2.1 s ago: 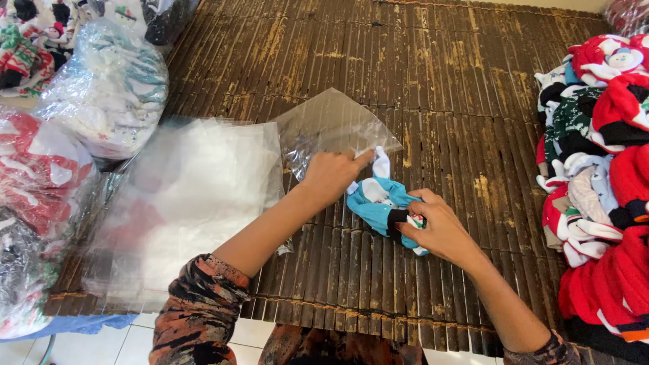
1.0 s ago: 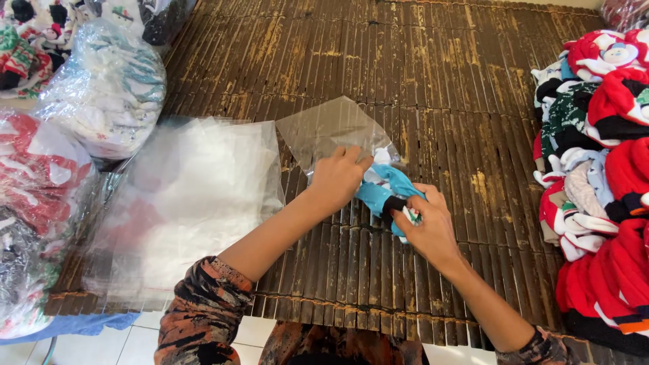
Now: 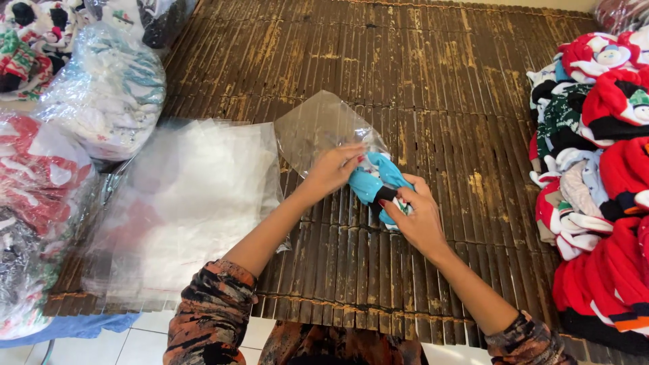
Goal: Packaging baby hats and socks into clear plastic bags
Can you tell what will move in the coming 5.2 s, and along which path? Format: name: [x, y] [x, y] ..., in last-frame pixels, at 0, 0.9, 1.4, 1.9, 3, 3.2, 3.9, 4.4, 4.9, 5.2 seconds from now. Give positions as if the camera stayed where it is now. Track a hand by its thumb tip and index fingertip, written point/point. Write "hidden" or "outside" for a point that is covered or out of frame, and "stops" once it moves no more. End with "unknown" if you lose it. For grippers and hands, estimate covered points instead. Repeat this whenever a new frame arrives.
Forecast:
clear plastic bag: [327, 136] [346, 152] [369, 142] [366, 154] [365, 147] [368, 148] [387, 159] [380, 151] [379, 157] [379, 150]
left hand: [359, 158]/[369, 152] [365, 199]/[381, 170] [377, 206]/[402, 195] [380, 180]/[390, 154] [383, 196]/[395, 171] [383, 194]/[393, 168] [380, 194]/[385, 166] [381, 193]/[378, 160] [384, 197]/[389, 172] [380, 202]/[398, 185]
right hand: [385, 202]/[395, 204] [399, 201]/[404, 195] [402, 192]/[404, 186] [384, 219]/[368, 196] [375, 183]/[379, 161] [374, 188]/[377, 163] [379, 205]/[382, 176] [383, 203]/[372, 177] [373, 223]/[379, 195] [375, 221]/[378, 199]

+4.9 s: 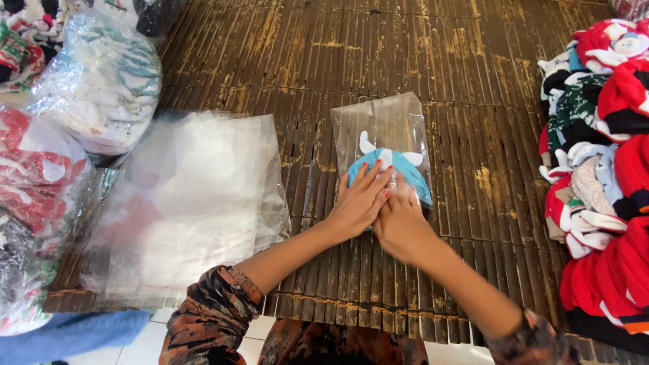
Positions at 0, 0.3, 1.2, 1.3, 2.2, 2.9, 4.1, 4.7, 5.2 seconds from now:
blue baby hat and socks set: [387, 182] [384, 176] [380, 160] [379, 159] [388, 142] [384, 136] [383, 131] [378, 139] [378, 144]
clear plastic bag: [382, 152] [382, 145] [377, 140] [378, 138] [393, 133] [384, 146] [384, 134] [378, 140] [378, 144]
left hand: [387, 193]/[392, 168] [383, 199]/[401, 182] [399, 201]/[415, 184] [400, 198]/[414, 182] [372, 162]/[387, 137] [354, 189]/[386, 160] [339, 157]/[338, 155] [332, 163]/[335, 165] [343, 157]/[329, 151]
right hand: [375, 220]/[381, 191] [377, 218]/[381, 196] [419, 180]/[414, 166] [425, 181]/[415, 165] [381, 203]/[373, 176] [366, 171]/[360, 139] [447, 156]/[445, 159] [430, 152]/[428, 170] [424, 157]/[432, 158]

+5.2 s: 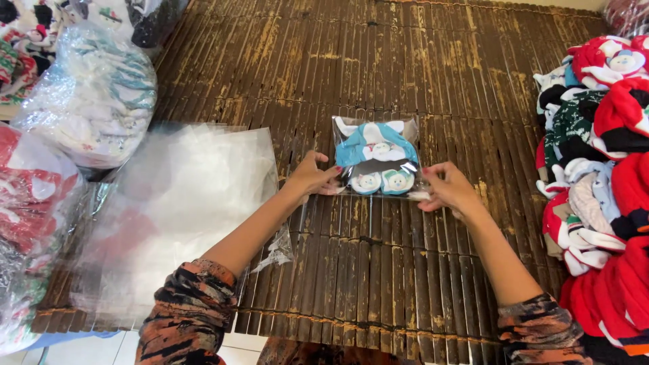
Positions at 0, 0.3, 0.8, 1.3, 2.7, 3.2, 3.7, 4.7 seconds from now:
blue baby hat and socks set: [376, 156] [368, 159] [377, 158] [379, 155] [340, 95] [337, 100] stops
clear plastic bag: [376, 156] [370, 159] [377, 158] [379, 155] [341, 98] [336, 101] stops
left hand: [341, 169]/[327, 163] [350, 173]/[327, 158] [350, 164]/[327, 152] [359, 156]/[351, 157] [325, 101]/[307, 59] [339, 177]/[340, 144] [387, 217]/[402, 207] [346, 193]/[347, 168]
right hand: [423, 169]/[430, 169] [388, 156]/[384, 134] [422, 145]/[432, 147] [412, 178]/[423, 176] [518, 142]/[525, 130] unknown

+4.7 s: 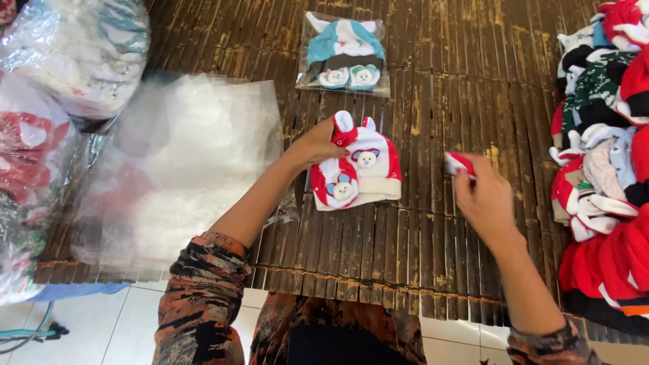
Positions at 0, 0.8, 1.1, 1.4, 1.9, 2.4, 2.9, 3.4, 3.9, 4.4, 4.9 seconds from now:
red and white baby hat: [363, 167] [355, 160] [356, 161] [346, 169] [352, 155] [371, 138] [372, 138] [366, 143] stops
red baby sock with bear face: [341, 187] [341, 187] [341, 187] [351, 147] [354, 167] [355, 167] [356, 168] [345, 180] [350, 177] [344, 182] [348, 187]
red baby sock with bear face: [459, 165] [418, 164] [423, 159] stops
left hand: [353, 157]/[354, 131] [331, 171]/[335, 141] [334, 176]/[333, 154] [351, 161]/[360, 130] [330, 182]/[336, 172] [352, 157]/[358, 147] [354, 142]/[358, 135] [335, 163]/[336, 157] [334, 169]/[340, 168] [335, 170]/[344, 166] [341, 171]/[342, 164]
right hand: [461, 171]/[460, 158] [425, 146]/[416, 136] [383, 165]/[379, 165] [358, 166]/[372, 149] [351, 192]/[350, 160] [418, 129]/[422, 126] [354, 186]/[345, 172] [345, 194]/[341, 172] [359, 192]/[356, 176] [348, 195]/[348, 186] [441, 158]/[420, 151]

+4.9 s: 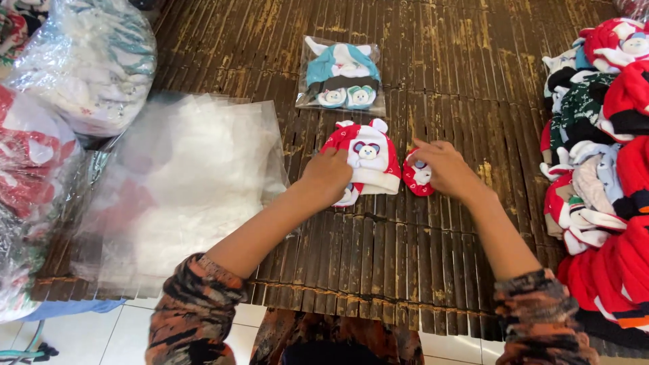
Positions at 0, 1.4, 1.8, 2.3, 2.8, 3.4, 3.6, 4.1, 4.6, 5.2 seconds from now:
red baby sock with bear face: [419, 173] [365, 190] [369, 195] [374, 201] [376, 198] [377, 206] [375, 205] [384, 198] [384, 198] hidden
clear plastic bag: hidden hidden hidden hidden hidden hidden hidden [212, 176] [212, 176] [279, 172]
left hand: [338, 183]/[339, 176] [372, 164]/[372, 162] [370, 182]/[368, 179] [369, 185]/[376, 183] [369, 184]/[377, 184] [363, 192]/[380, 182] [355, 194]/[374, 187] [329, 190]/[337, 179] [326, 189]/[335, 180] [267, 161]/[265, 155]
right hand: [436, 172]/[415, 164] [367, 203]/[358, 191] [377, 203]/[370, 187] [384, 208]/[382, 208] [384, 205]/[375, 195] [384, 216]/[377, 210] [385, 215]/[380, 209] [345, 200]/[349, 196] [337, 210]/[344, 209] [332, 205]/[338, 175]

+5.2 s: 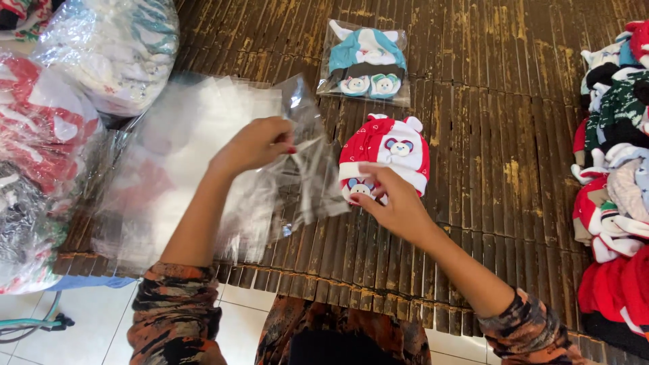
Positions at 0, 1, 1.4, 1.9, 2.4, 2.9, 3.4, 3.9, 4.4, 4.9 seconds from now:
red and white baby hat: [386, 155] [386, 158] [401, 177] [408, 173] [448, 164] [417, 182] [413, 191] [401, 168] [389, 159] [402, 170]
red baby sock with bear face: [357, 190] [359, 194] [396, 223] hidden hidden hidden hidden hidden hidden hidden
red baby sock with bear face: hidden [398, 196] [433, 206] hidden hidden hidden hidden hidden [408, 203] [413, 213]
clear plastic bag: [299, 162] [346, 100] [360, 109] [357, 136] [346, 124] [358, 142] [359, 132] [376, 135] [391, 139] [406, 150]
left hand: [287, 151]/[285, 145] [361, 125]/[353, 126] [392, 124]/[390, 125] [398, 186]/[401, 171] [385, 142]/[392, 138] [394, 146]/[402, 136] [407, 156]/[414, 155] [436, 172]/[437, 171] [432, 176]/[433, 176] [405, 211]/[409, 177]
right hand: [352, 198]/[359, 167] [407, 176]/[423, 170] [426, 184]/[436, 151] [384, 228]/[411, 184] [459, 194]/[463, 178] [433, 214]/[433, 197] [419, 217]/[420, 203] [407, 203]/[412, 185] [398, 209]/[406, 182] [417, 228]/[417, 194]

